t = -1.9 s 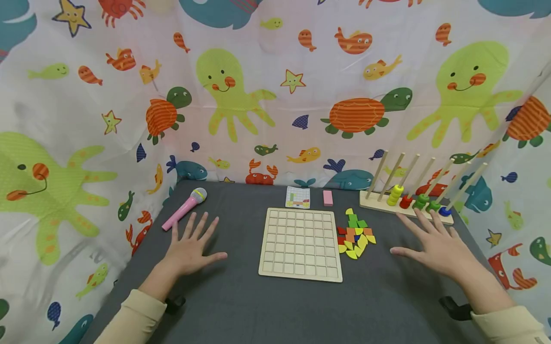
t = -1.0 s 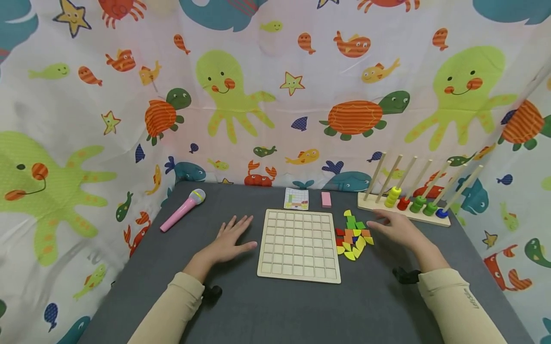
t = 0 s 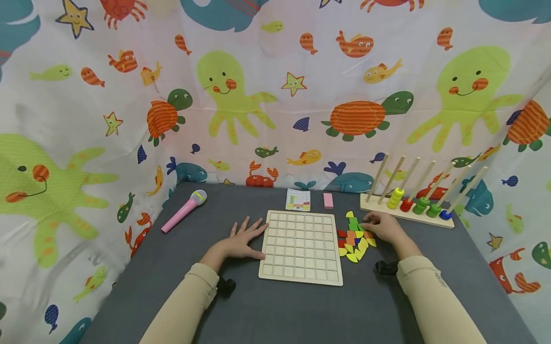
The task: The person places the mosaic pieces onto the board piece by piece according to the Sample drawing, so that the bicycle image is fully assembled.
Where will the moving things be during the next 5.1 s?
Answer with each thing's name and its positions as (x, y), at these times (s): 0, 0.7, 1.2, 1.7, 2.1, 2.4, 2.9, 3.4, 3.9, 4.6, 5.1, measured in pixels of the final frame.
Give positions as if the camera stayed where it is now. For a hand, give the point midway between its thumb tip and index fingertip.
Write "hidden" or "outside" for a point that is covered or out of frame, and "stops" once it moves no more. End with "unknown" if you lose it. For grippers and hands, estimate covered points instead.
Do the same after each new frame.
green square mosaic tile: (362, 227) (360, 225) (346, 218) (326, 220) (311, 224) (303, 226) (292, 227) (283, 230) stops
right hand: (363, 222) (364, 223) (348, 215) (330, 217) (314, 221) (305, 223) (294, 224) (286, 226) (284, 228) (288, 223) (301, 216)

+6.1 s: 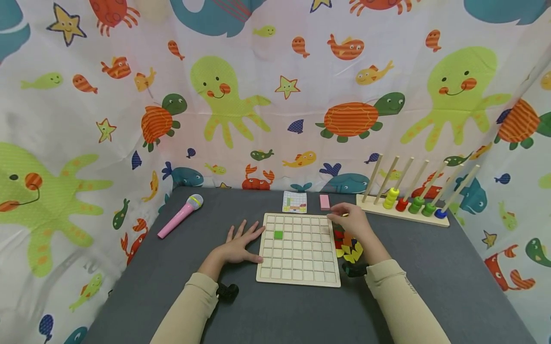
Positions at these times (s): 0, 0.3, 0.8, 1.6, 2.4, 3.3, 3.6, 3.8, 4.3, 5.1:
green square mosaic tile: (349, 221) (349, 221) (349, 221) (348, 221) (335, 219) (306, 228) (296, 234) (291, 238) (279, 242) (276, 243)
right hand: (331, 212) (341, 211) (353, 214) (352, 219) (338, 216) (310, 225) (300, 231) (295, 235) (284, 238) (280, 240)

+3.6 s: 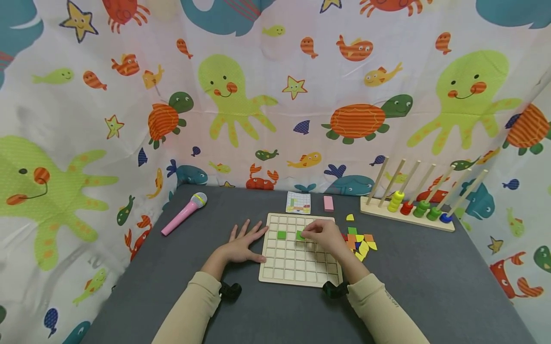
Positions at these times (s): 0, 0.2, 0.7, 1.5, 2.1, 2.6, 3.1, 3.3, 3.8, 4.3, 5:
green square mosaic tile: (300, 235) (295, 239) (283, 243) stops
yellow quarter-circle mosaic tile: (350, 218) (350, 218) (350, 218) (350, 218) (350, 218) (350, 218) (349, 218) (349, 218) (349, 218) (350, 218) (337, 207)
right hand: (304, 232) (298, 236) (287, 238) (284, 240) (296, 226) (315, 215) (334, 212) (342, 212) (349, 213) (350, 217) (339, 208)

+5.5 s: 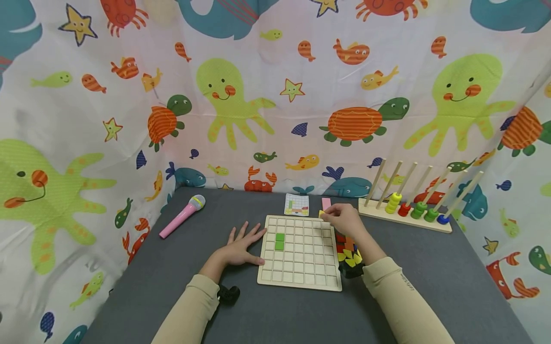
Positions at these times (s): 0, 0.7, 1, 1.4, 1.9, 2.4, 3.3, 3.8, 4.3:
yellow quarter-circle mosaic tile: (322, 213) (303, 229) (296, 232) (290, 237) stops
right hand: (324, 215) (304, 229) (299, 232) (292, 234) (292, 237) (294, 234) (321, 222) (335, 223) (347, 228)

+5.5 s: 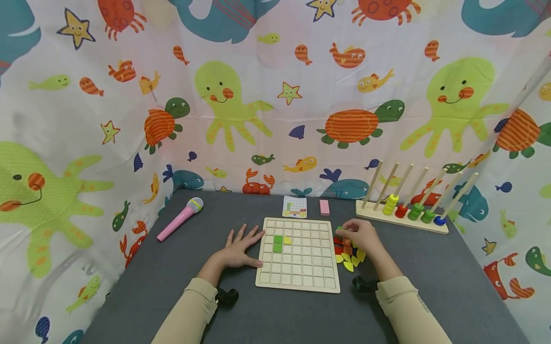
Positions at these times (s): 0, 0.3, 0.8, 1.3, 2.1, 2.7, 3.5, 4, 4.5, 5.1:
green square mosaic tile: (338, 230) (329, 232) (311, 241) (294, 248) (277, 256) stops
right hand: (341, 229) (331, 230) (314, 239) (297, 245) (280, 251) (280, 254) (290, 243) (313, 235) (335, 235) (354, 240)

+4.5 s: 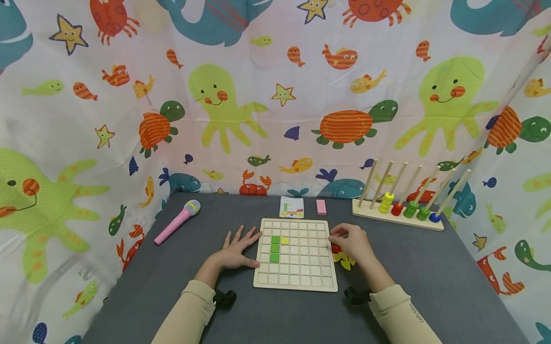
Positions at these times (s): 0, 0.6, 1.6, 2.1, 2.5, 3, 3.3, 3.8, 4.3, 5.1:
yellow quarter-circle mosaic tile: hidden hidden (358, 249) (350, 236) (328, 236) (306, 241) (297, 243) (279, 251) (267, 265) (263, 269)
right hand: (332, 235) (350, 239) (359, 249) (349, 236) (327, 235) (305, 241) (297, 242) (283, 248) (269, 258) (265, 263)

